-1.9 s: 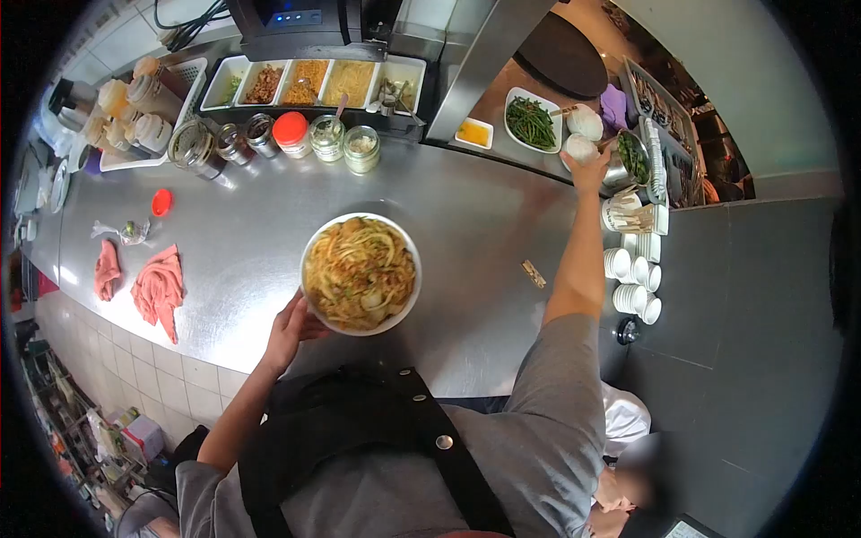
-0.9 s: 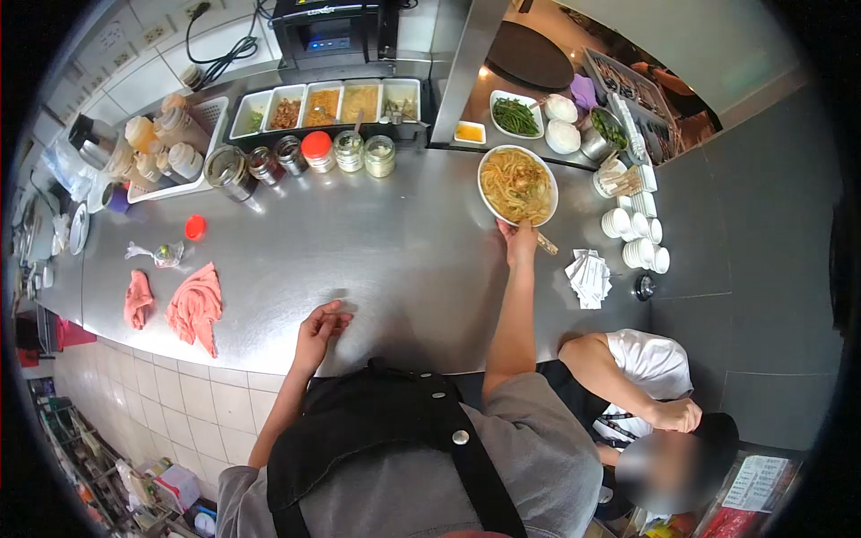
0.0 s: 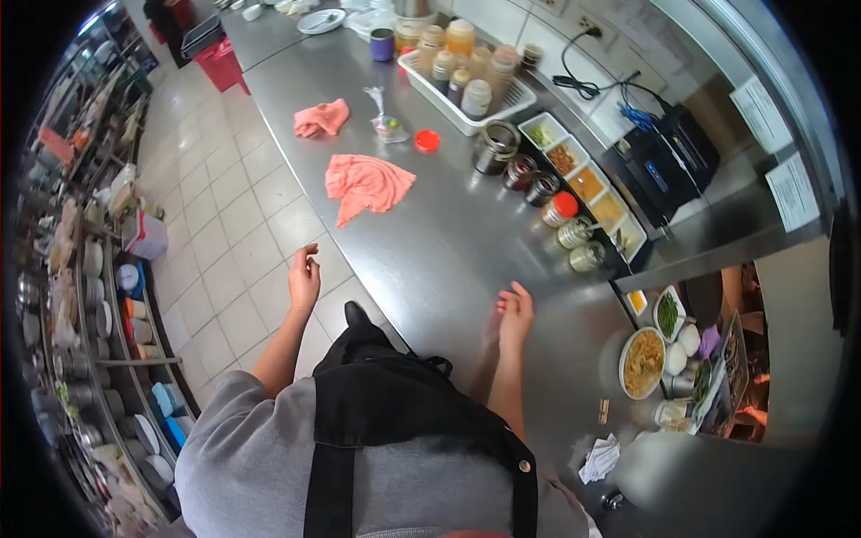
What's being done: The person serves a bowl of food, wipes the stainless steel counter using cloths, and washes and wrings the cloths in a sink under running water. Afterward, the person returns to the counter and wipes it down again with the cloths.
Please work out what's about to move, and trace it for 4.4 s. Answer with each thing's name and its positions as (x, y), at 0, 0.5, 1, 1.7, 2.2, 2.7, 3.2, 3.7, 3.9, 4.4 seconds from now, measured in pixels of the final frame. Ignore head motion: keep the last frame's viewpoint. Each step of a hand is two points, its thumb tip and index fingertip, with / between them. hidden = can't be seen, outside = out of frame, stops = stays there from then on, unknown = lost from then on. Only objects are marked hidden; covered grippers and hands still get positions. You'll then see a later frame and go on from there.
large pink cloth: (366, 184) (366, 184) (365, 181) (374, 192) (374, 192) (374, 192) (374, 192) (406, 153) (438, 160) (420, 138)
red jar lid: (426, 140) (426, 140) (426, 140) (424, 139) (419, 122) outside hidden hidden hidden hidden
small knotted plastic bag of limes: (386, 124) (386, 124) (386, 124) (386, 124) (386, 124) (386, 124) (386, 124) (386, 124) (386, 124) (379, 100)
left hand: (312, 254)/(316, 244) (273, 358)/(275, 356) (255, 313)/(258, 309) (267, 280)/(270, 276) (267, 259)/(267, 260) (275, 215)/(281, 211) (243, 241)/(244, 239) (319, 113)/(324, 103) (370, 134)/(368, 107) (383, 108)/(378, 97)
right hand: (512, 292)/(513, 280) (386, 254)/(385, 242) (345, 189)/(352, 169) (403, 134)/(418, 125) (399, 106)/(416, 95) unknown

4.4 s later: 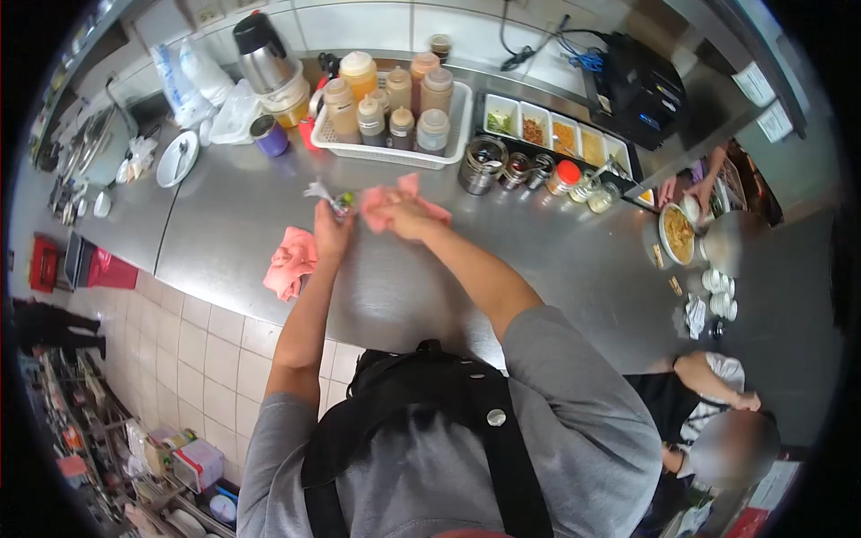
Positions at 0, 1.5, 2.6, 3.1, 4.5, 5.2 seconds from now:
large pink cloth: (402, 206) (611, 224) (543, 284) (298, 333) (263, 342) (244, 189)
small pink cloth: (291, 261) (356, 275) (352, 306) (264, 390) (300, 429) (282, 438)
left hand: (351, 208)/(334, 201) (369, 278)/(364, 264) (351, 315)/(350, 298) (249, 395)/(242, 390) (296, 430)/(288, 424) (274, 433)/(275, 437)
right hand: (380, 221)/(369, 214) (614, 215)/(625, 218) (535, 288)/(550, 273) (302, 348)/(290, 330) (261, 356)/(246, 331) (229, 200)/(235, 178)

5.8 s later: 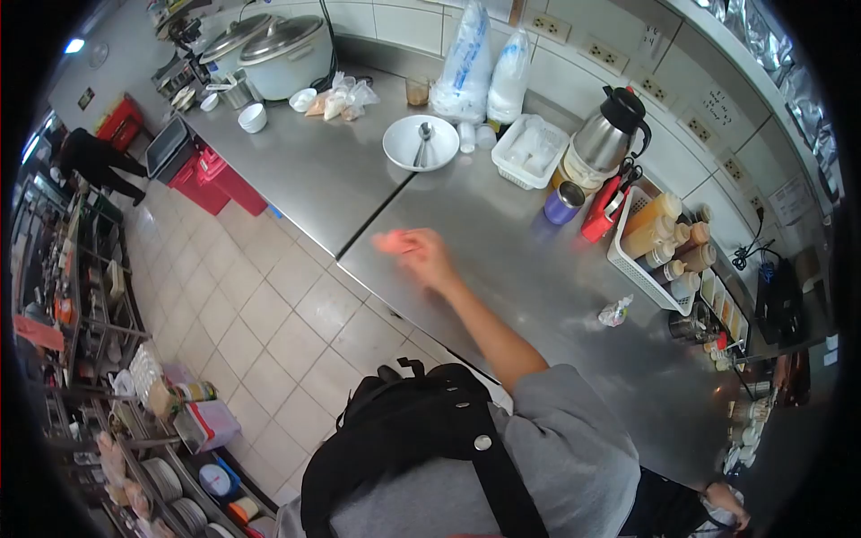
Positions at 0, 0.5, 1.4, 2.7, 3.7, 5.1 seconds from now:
large pink cloth: (398, 243) (470, 262) (470, 262) (577, 263) (554, 453) (656, 407)
small pink cloth: (349, 383) (306, 242) (394, 244) (396, 246) (433, 246) (572, 348)
left hand: (334, 431)/(330, 430) (307, 248)/(298, 233) (393, 263)/(396, 235) (394, 262)/(398, 237) (427, 259)/(440, 239) (561, 363)/(579, 345)
right hand: (407, 252)/(404, 238) (470, 175)/(480, 168) (464, 159)/(472, 136) (577, 255)/(590, 251) (564, 448)/(577, 450) (651, 399)/(664, 394)

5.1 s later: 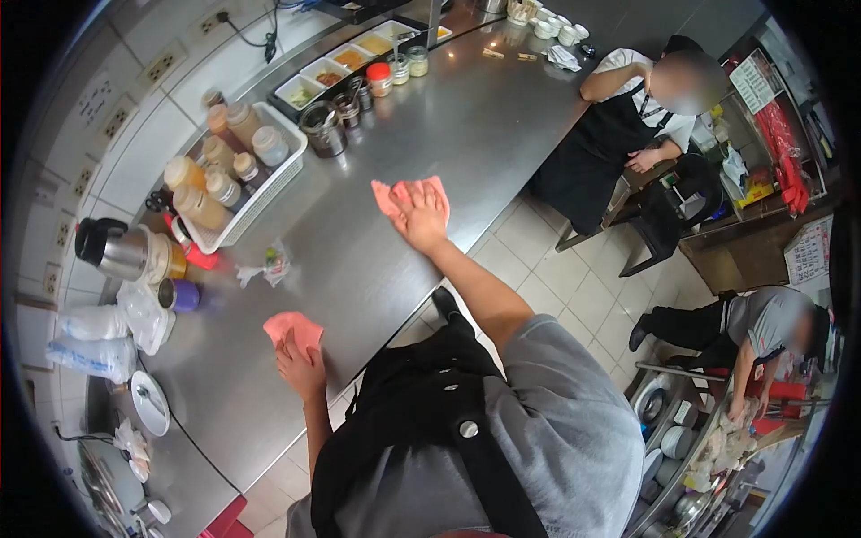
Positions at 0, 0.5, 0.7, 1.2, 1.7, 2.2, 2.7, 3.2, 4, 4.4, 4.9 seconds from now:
large pink cloth: (410, 200) (495, 112) (552, 124) (499, 197) (368, 398) (378, 338) (309, 464) (328, 335) (195, 401) (167, 456) (198, 497)
small pink cloth: (293, 334) (312, 302) (311, 298) (328, 342) (383, 450) (417, 469) (449, 485) (425, 478) (211, 434) stops
left hand: (310, 346)/(290, 326) (338, 295)/(316, 280) (340, 288)/(316, 276) (350, 351)/(330, 343) (388, 456)/(380, 457) (457, 488)/(451, 492) (456, 487)/(450, 490) (424, 488)/(421, 491) (233, 470)/(209, 472) (340, 506)/(338, 508) (362, 533)/(367, 532)
right hand: (391, 214)/(392, 192) (482, 113)/(493, 101) (537, 113)/(550, 109) (489, 196)/(511, 179) (356, 371)/(348, 362) (391, 350)/(357, 331) (307, 453)/(289, 461) (326, 352)/(310, 326) (208, 405)/(192, 399) (171, 456)/(161, 452) (206, 503)/(186, 495)

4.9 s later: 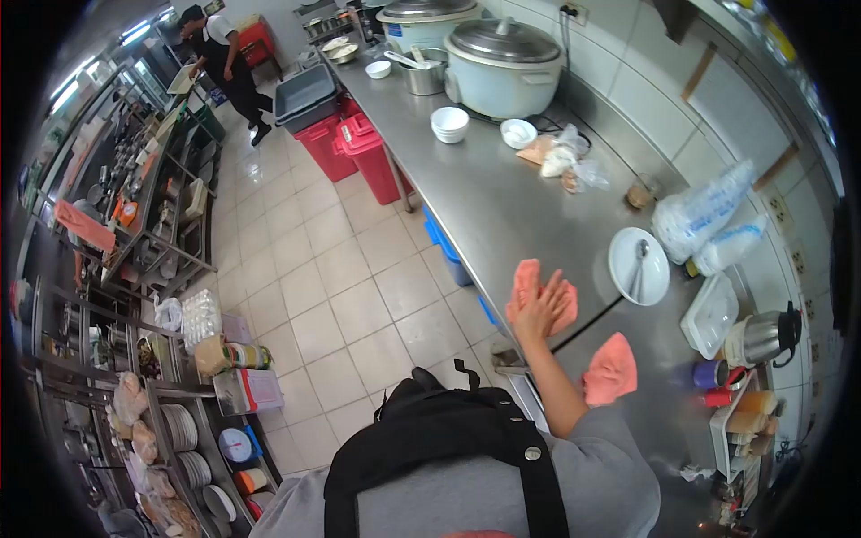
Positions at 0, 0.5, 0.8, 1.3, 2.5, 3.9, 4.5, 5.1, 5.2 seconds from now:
large pink cloth: (542, 299) (511, 248) (469, 200) (416, 144) (420, 132) (385, 81) stops
left hand: (378, 423)/(373, 421) (345, 327)/(344, 322) (336, 315)/(334, 315) (342, 141)/(341, 134) (430, 116)/(436, 109) (330, 81)/(334, 80) (310, 63)/(313, 64) outside outside
right hand: (517, 289)/(539, 266) (483, 235)/(495, 216) (440, 192)/(450, 173) (392, 138)/(399, 122) (401, 121)/(414, 115) (367, 74)/(375, 65) (344, 21)/(344, 18) outside outside

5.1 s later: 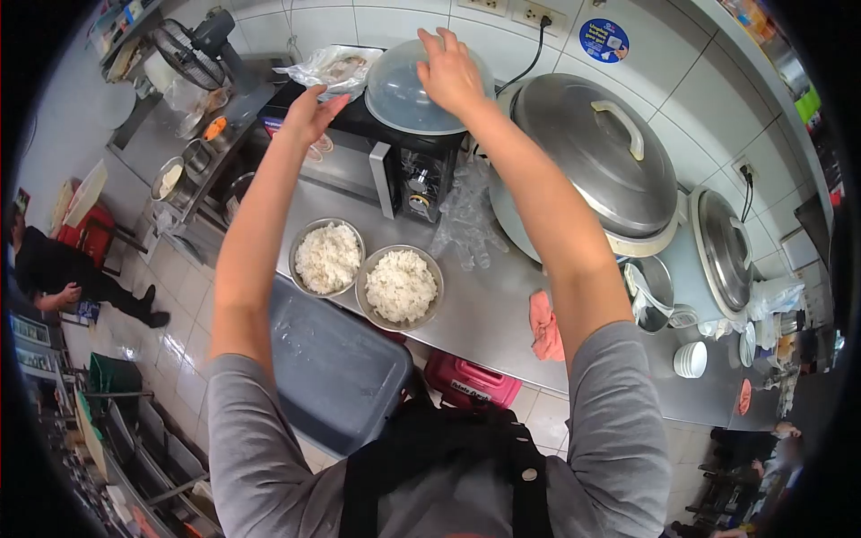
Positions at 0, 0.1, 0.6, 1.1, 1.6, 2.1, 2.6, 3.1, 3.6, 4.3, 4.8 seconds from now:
large pink cloth: (546, 325) (546, 325) (546, 325) (546, 325) (546, 325) (546, 325) (546, 325) (546, 325) (546, 325) (580, 341) (589, 383)
clear plastic dome cover: (420, 89) (419, 88) (507, 65) (610, 126) (617, 132) stops
white dish wrapped in plastic: (336, 69) (335, 68) (339, 67) (343, 71) (520, 275) (634, 408) (674, 412) (730, 386) (734, 321) hidden hidden
left hand: (322, 81)/(328, 85) (327, 79)/(333, 85) (339, 68)/(342, 75) (335, 88)/(332, 90) (481, 311)/(478, 286) (604, 419)/(605, 401) (652, 411)/(652, 394) (669, 390)/(664, 387) (657, 382)/(650, 376) (579, 343)/(569, 319) (394, 452)/(393, 444)
right hand: (422, 58)/(421, 30) (416, 49)/(416, 23) (517, 14)/(526, 11) (640, 108)/(648, 82) (568, 339)/(561, 301) (640, 431)/(641, 410) (672, 436)/(670, 420) (728, 400)/(726, 393) (736, 333)/(734, 329) (759, 360)/(765, 351) (566, 430)/(557, 427)

